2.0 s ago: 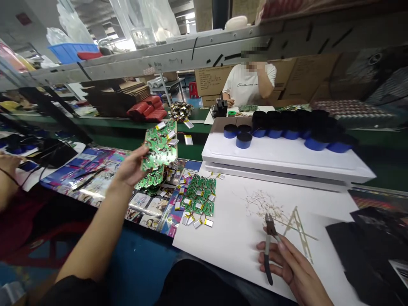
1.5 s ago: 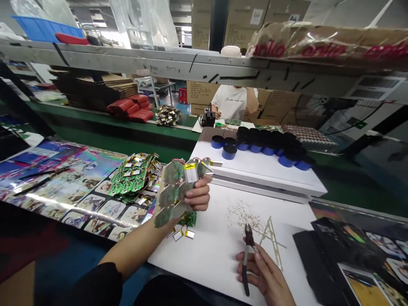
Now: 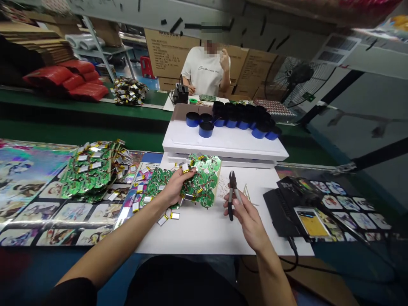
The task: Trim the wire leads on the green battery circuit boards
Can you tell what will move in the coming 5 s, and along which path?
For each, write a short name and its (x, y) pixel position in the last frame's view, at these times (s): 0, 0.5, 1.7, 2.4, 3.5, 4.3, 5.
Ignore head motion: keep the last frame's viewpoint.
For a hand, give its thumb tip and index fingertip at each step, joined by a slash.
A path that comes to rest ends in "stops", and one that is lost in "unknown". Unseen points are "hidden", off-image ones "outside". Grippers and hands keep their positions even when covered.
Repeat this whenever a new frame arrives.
cutting pliers with grey-black handles: (233, 191) (228, 189) (221, 197) (218, 206) (259, 214) (240, 209) (236, 211)
green circuit board panel with batteries: (201, 180) (204, 181) (201, 180) (197, 176) (200, 185) (208, 209) (202, 215)
left hand: (197, 171)/(195, 169) (200, 173)/(199, 174) (197, 171)/(195, 171) (193, 168)/(191, 167) (189, 177)/(209, 182) (216, 208)/(216, 185) (217, 214)/(208, 198)
right hand: (234, 198)/(226, 191) (227, 194)/(223, 183) (222, 202)/(213, 202) (220, 215)/(212, 211) (261, 224)/(254, 209) (240, 220)/(232, 197) (238, 220)/(228, 198)

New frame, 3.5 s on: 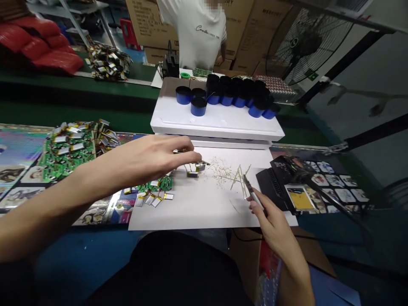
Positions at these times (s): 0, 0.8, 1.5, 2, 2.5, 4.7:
cutting pliers with grey-black handles: (251, 192) (231, 187) (228, 189) (232, 184) (253, 171) (276, 161)
green circuit board panel with batteries: (190, 164) (199, 188) (193, 194) (195, 189) (219, 165) (232, 150)
left hand: (177, 156)/(200, 161) (206, 187)/(207, 164) (207, 192)/(198, 178) (193, 159)/(194, 141) (211, 264)/(216, 263) (213, 177)/(213, 176)
right hand: (252, 201)/(247, 188) (232, 197)/(224, 175) (230, 197)/(220, 178) (233, 193)/(223, 181) (252, 178)/(243, 169) (276, 171)/(264, 166)

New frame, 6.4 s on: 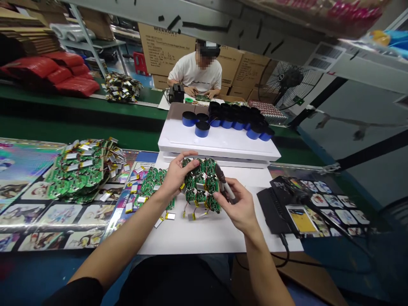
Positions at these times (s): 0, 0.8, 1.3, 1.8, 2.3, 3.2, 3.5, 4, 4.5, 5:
cutting pliers with grey-black handles: (225, 184) (231, 186) (229, 190) (231, 202) (229, 208) (250, 217) (250, 218) (246, 215) (244, 213) (250, 214)
green circuit board panel with batteries: (201, 184) (206, 186) (205, 190) (205, 188) (205, 188) (184, 174) (154, 178) (157, 184) stops
left hand: (200, 160)/(197, 153) (208, 173)/(204, 173) (209, 176)/(207, 176) (208, 177)/(205, 174) (208, 177)/(204, 174) (187, 157)/(181, 155) (163, 161)/(155, 154) (156, 166)/(152, 156) (152, 179)/(151, 172) (179, 195)/(179, 191)
right hand: (215, 191)/(217, 182) (230, 192)/(227, 184) (231, 192)/(223, 194) (230, 206)/(226, 200) (229, 215)/(222, 210) (248, 222)/(244, 218) (248, 223)/(247, 211) (247, 220)/(241, 198) (248, 219)/(240, 200) (250, 223)/(246, 203)

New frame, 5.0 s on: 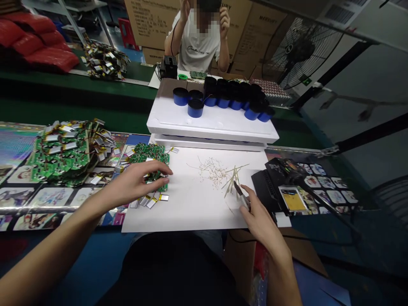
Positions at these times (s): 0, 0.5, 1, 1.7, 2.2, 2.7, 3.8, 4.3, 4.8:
cutting pliers with grey-black handles: (242, 196) (226, 201) (226, 198) (223, 199) (248, 179) (228, 171) hidden hidden hidden
green circuit board panel with batteries: (61, 150) (61, 150) (68, 150) (118, 149) (179, 145) (174, 158) (194, 162) stops
left hand: (168, 177)/(170, 174) (53, 135)/(36, 136) unknown
right hand: (242, 204)/(239, 186) (224, 203)/(217, 200) (222, 204)/(216, 201) (222, 203)/(213, 200) (250, 180)/(233, 175) (226, 174)/(217, 175) unknown

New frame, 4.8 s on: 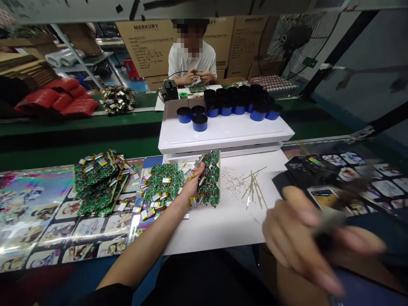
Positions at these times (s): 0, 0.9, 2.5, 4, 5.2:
cutting pliers with grey-black handles: hidden (244, 184) (239, 202) (276, 210) (245, 208)
green circuit board panel with batteries: (209, 178) (216, 180) (216, 181) (216, 183) (198, 206)
left hand: (208, 163)/(206, 169) (214, 168)/(208, 164) (211, 167)/(208, 165) (210, 193)/(221, 185) (195, 206)/(191, 198)

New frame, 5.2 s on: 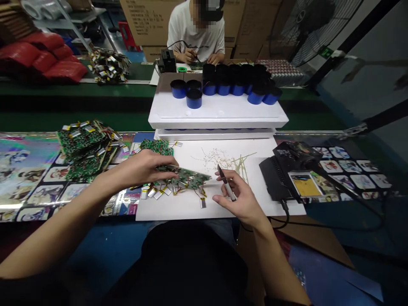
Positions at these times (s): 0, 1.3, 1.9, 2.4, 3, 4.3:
cutting pliers with grey-black handles: (226, 184) (225, 165) (225, 167) (224, 173) (223, 177) (246, 188)
green circuit board panel with batteries: (182, 178) (197, 161) (198, 163) (200, 168) (200, 162) (182, 148)
left hand: (178, 177)/(176, 170) (195, 147)/(191, 155) (195, 149)/(192, 158) (196, 151)/(196, 157) (195, 149)/(193, 156) (177, 136)/(175, 142)
right hand: (213, 193)/(217, 178) (220, 170)/(217, 164) (218, 170)/(216, 165) (219, 172)/(216, 176) (217, 180)/(215, 180) (241, 191)/(239, 190)

